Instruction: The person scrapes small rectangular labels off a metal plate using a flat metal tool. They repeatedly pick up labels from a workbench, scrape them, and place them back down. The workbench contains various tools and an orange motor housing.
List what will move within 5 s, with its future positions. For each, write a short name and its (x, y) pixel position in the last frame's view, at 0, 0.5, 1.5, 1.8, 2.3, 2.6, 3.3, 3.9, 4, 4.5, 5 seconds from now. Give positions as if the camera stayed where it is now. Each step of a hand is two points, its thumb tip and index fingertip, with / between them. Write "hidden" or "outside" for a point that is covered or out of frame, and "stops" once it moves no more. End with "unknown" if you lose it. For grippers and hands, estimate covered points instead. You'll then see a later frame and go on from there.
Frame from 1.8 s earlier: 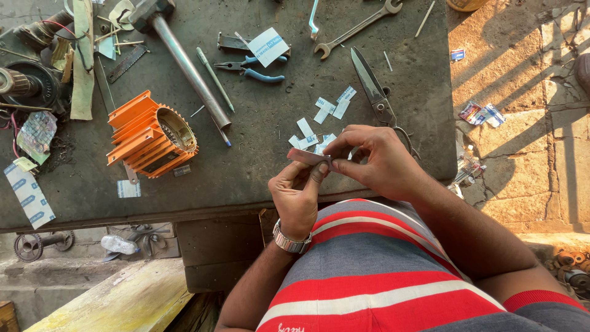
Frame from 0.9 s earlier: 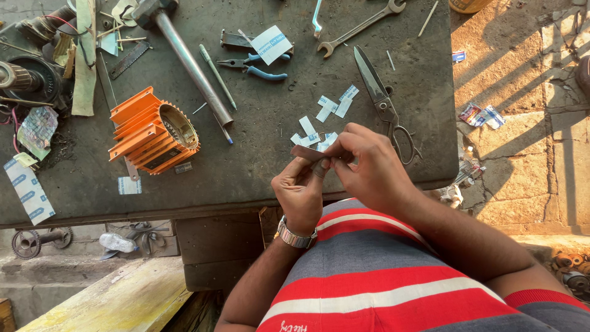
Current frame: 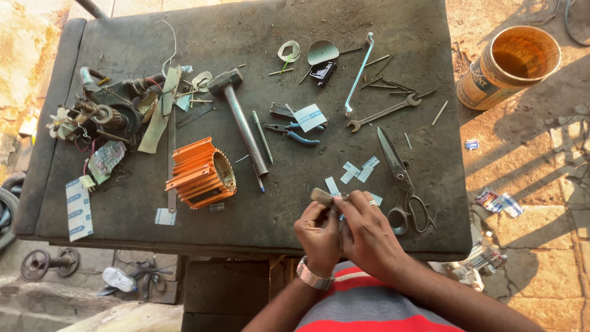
flat reddish metal strip tool: (328, 200) (363, 192) (386, 225) (386, 229) (387, 205) (389, 199) (387, 199) (374, 203) (372, 204) (357, 200) (343, 213)
small white and blue label: hidden (332, 213) (355, 225) (358, 231) (362, 234) (362, 230) (360, 229) (359, 230) (359, 230) (348, 227) (349, 228)
left hand: (335, 205)/(336, 206) (339, 215)/(338, 202) (354, 231)/(354, 222) (356, 233)/(357, 226) (357, 235)/(356, 228) (360, 236)/(359, 227) (353, 231)/(357, 227) (358, 238)/(357, 229) (356, 235)/(357, 228) (342, 224)/(346, 222) (345, 226)/(344, 220)
right hand: (345, 223)/(337, 197) (366, 205)/(356, 195) (363, 230)/(375, 228) (364, 234)/(368, 229) (366, 239)/(367, 232) (369, 234)/(368, 229) (365, 240)/(362, 232) (367, 230)/(363, 225) (366, 231)/(363, 226) (377, 214)/(361, 207) (355, 222)/(343, 201)

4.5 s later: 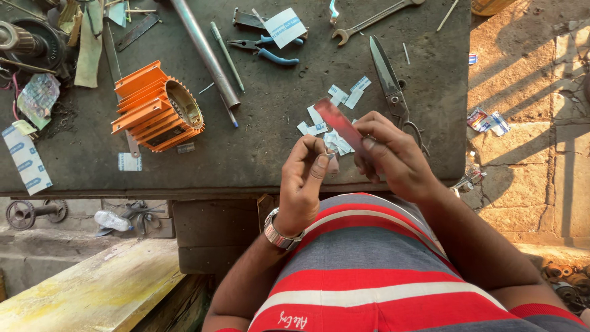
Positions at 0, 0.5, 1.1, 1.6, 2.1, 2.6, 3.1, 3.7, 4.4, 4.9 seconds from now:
flat reddish metal strip tool: (343, 127) (327, 144) (330, 140) (387, 138) (423, 152) (409, 157) (374, 155) (389, 152) (381, 143) (357, 138)
small white and blue label: (332, 160) (333, 161) (336, 157) (338, 154) (378, 157) hidden hidden hidden (337, 142) (332, 142)
left hand: (326, 157)/(330, 155) (329, 159)/(328, 152) (334, 158)/(331, 159) (328, 148)/(329, 146) (379, 162)/(380, 149) (379, 159)/(379, 146) (352, 143)/(349, 140) (362, 146)/(361, 144) (357, 146)/(354, 137) (348, 150)/(347, 142)
right hand: (366, 143)/(348, 136) (340, 153)/(327, 130) (342, 156)/(325, 135) (386, 140)/(368, 113) (423, 162)/(416, 132) (412, 172)/(403, 138) (377, 176)/(382, 141) (384, 172)/(388, 137) (376, 159)/(378, 123) (366, 152)/(352, 127)

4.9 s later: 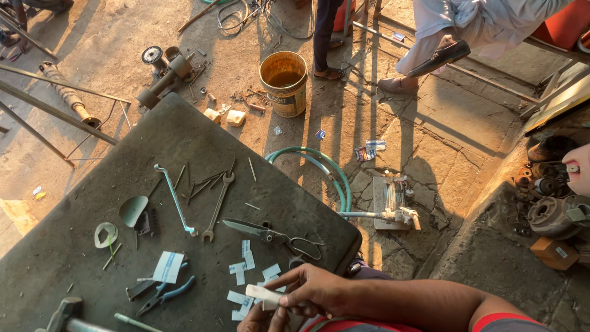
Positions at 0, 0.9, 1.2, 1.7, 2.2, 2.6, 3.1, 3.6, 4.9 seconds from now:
flat reddish metal strip tool: (271, 296) (263, 291) (264, 294) (272, 302) (261, 296) (269, 294) (298, 214) (271, 291) (292, 310)
small white and blue label: (270, 305) (259, 299) (264, 301) (269, 309) (260, 304) (270, 302) (271, 312) (273, 300) (287, 318)
left hand: (284, 298)/(282, 291) (270, 301)/(267, 295) (275, 303)/(272, 297) (280, 309)/(278, 306) (272, 306)/(269, 295) (283, 306)/(281, 297) (280, 316)/(281, 315) (284, 301)/(282, 291) (298, 318)/(298, 310)
right hand: (283, 302)/(263, 290) (273, 298)/(257, 286) (274, 297)/(260, 288) (279, 304)/(261, 296) (272, 299)/(254, 291) (277, 302)/(261, 290) (294, 230)/(285, 215) (280, 301)/(266, 287) (294, 320)/(273, 307)

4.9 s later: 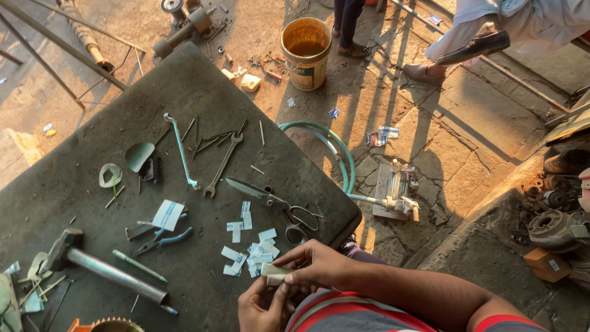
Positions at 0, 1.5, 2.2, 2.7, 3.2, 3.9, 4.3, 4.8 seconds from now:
flat reddish metal strip tool: (282, 272) (293, 252) (265, 255) (252, 267) stops
small white and blue label: (276, 279) (197, 283) stops
small white and blue label: (239, 263) (235, 265) (253, 268) (256, 260) stops
left hand: (286, 281)/(287, 274) (243, 258)/(230, 255) (254, 272)/(253, 260) (262, 271)/(262, 262) (264, 271)/(261, 263) stops
right hand: (283, 281)/(264, 267) (295, 261)/(286, 244) (278, 258)/(259, 234) (273, 264)/(262, 253) (271, 266)/(263, 257) stops

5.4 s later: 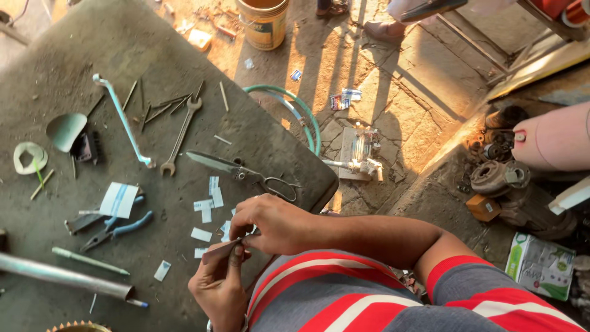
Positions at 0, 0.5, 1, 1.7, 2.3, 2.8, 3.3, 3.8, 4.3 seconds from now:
flat reddish metal strip tool: (224, 250) (219, 249) (222, 241) (285, 209) (309, 224) (299, 210) (301, 199) (305, 200) (332, 201)
small white and blue label: hidden hidden hidden (279, 245) (287, 230) (291, 232) (291, 236) (291, 230) (305, 233)
left hand: (240, 248)/(238, 244) (238, 243)/(233, 239) (238, 236)/(234, 228) (262, 240)/(259, 233) (275, 233)/(273, 227) (279, 234)/(277, 229) (278, 236)/(276, 232) (284, 233)/(283, 228) (303, 235)/(298, 233)
right hand: (246, 247)/(237, 242) (249, 246)/(245, 243) (258, 251)/(243, 230) (293, 239)/(282, 228) (300, 236)/(300, 229) (304, 236)/(303, 228) (305, 234)/(295, 227) (305, 231)/(299, 228) (314, 237)/(308, 228)

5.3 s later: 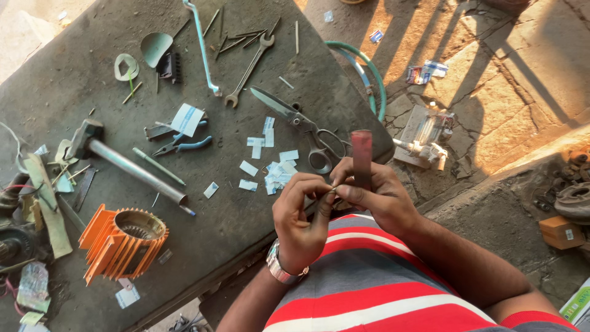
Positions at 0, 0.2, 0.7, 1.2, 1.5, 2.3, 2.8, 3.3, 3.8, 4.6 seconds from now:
flat reddish metal strip tool: (362, 160) (352, 164) (333, 165) (307, 180) (307, 175) (359, 128) (333, 152) (321, 172) (322, 170) (304, 170)
small white and blue label: (334, 191) (332, 196) (316, 192) (313, 190) (305, 188) (284, 185) (325, 190) (315, 187) (305, 187) (298, 178)
left hand: (332, 193)/(326, 190) (326, 196)/(327, 192) (311, 191)/(311, 187) (311, 189)/(310, 180) (308, 188)/(306, 184) (281, 181)/(282, 177) (317, 188)/(317, 181) (317, 194)/(310, 180) (315, 194)/(313, 185) (306, 188)/(307, 185)
right hand: (343, 191)/(338, 187) (340, 197)/(336, 188) (328, 192)/(320, 173) (325, 189)/(306, 166) (320, 188)/(303, 164) (348, 152)/(339, 129) (345, 178)/(332, 147) (325, 192)/(308, 163) (321, 190)/(309, 161) (313, 184)/(297, 167)

